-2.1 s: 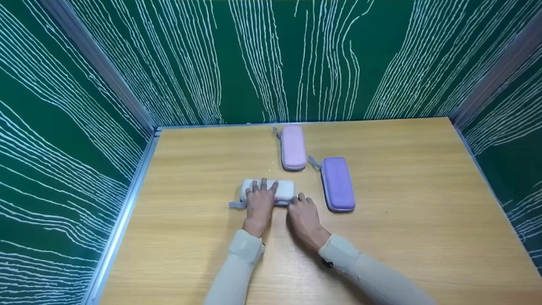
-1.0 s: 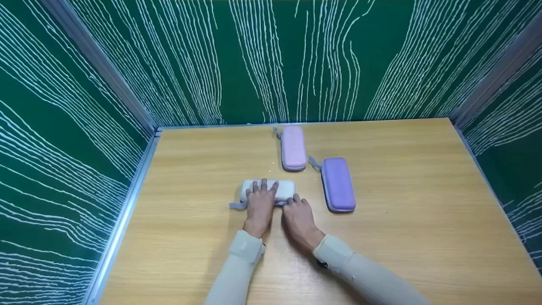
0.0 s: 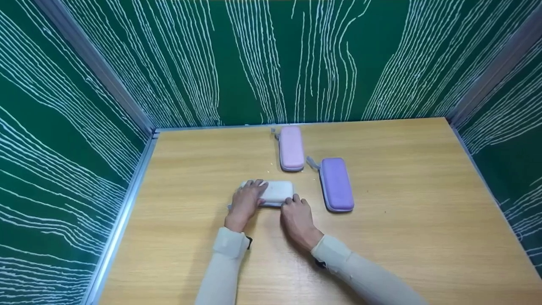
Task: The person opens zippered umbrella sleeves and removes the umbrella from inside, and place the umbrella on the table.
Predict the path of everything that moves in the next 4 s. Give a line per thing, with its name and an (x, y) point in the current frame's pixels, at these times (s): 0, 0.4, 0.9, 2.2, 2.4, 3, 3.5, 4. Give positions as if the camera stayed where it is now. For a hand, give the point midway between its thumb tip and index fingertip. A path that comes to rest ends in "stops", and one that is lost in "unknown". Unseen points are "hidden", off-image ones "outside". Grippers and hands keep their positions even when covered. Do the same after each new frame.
right hand: (298, 207) (297, 208) (294, 207) (286, 208) (284, 208) (279, 208) (275, 208) (272, 206)

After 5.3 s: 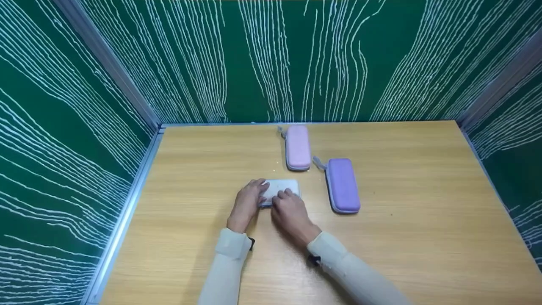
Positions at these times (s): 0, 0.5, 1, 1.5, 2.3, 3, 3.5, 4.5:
right hand: (286, 204) (291, 194) (291, 192) (291, 192) (292, 193) (292, 196) stops

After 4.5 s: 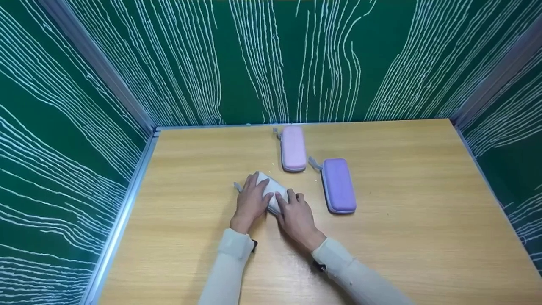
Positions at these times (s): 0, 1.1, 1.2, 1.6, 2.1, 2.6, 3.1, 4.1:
right hand: (288, 201) (288, 205) (287, 205) (286, 204) (283, 206) (281, 208) stops

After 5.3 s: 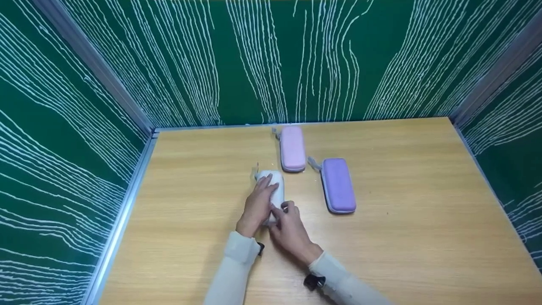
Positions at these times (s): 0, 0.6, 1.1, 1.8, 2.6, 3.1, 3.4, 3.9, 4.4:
left hand: (284, 192) (286, 197) (286, 198) (281, 193) (272, 188) (264, 187) (262, 186) stops
right hand: (282, 212) (296, 208) (296, 206) (291, 206) (293, 206) (292, 203) (283, 199) (274, 198) (274, 196)

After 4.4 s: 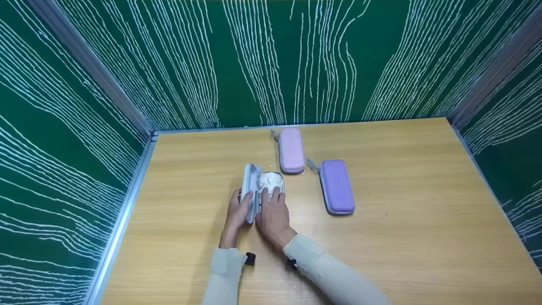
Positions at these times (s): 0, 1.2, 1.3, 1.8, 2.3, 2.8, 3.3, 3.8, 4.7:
light gray zippered umbrella case: (261, 196) (261, 196) (261, 196) (261, 197) (259, 197) (252, 196) (239, 195) (228, 193) (220, 189)
folded white umbrella: (270, 197) (271, 196) (272, 197) (275, 198) (276, 196) (278, 189) (280, 190) (276, 192) (266, 189)
left hand: (259, 188) (259, 189) (259, 189) (260, 189) (258, 190) (249, 189) (237, 188) (226, 187) (218, 184)
right hand: (274, 198) (276, 194) (277, 194) (281, 193) (284, 190) (288, 186) (290, 186) (285, 189) (272, 190)

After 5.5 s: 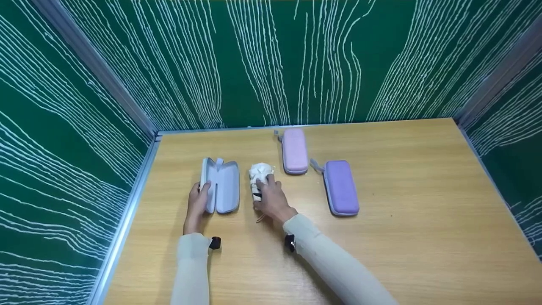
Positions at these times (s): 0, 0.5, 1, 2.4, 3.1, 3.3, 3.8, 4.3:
light gray zippered umbrella case: (219, 186) (216, 184) (212, 181) (208, 177) (205, 178) stops
folded white umbrella: (262, 186) (258, 185) (254, 182) (246, 177) stops
left hand: (218, 181) (215, 178) (212, 176) (207, 172) (196, 175) (198, 174) (231, 176) (257, 181)
right hand: (267, 190) (263, 191) (258, 189) (251, 185) (253, 185) (257, 183) (272, 180) (289, 181)

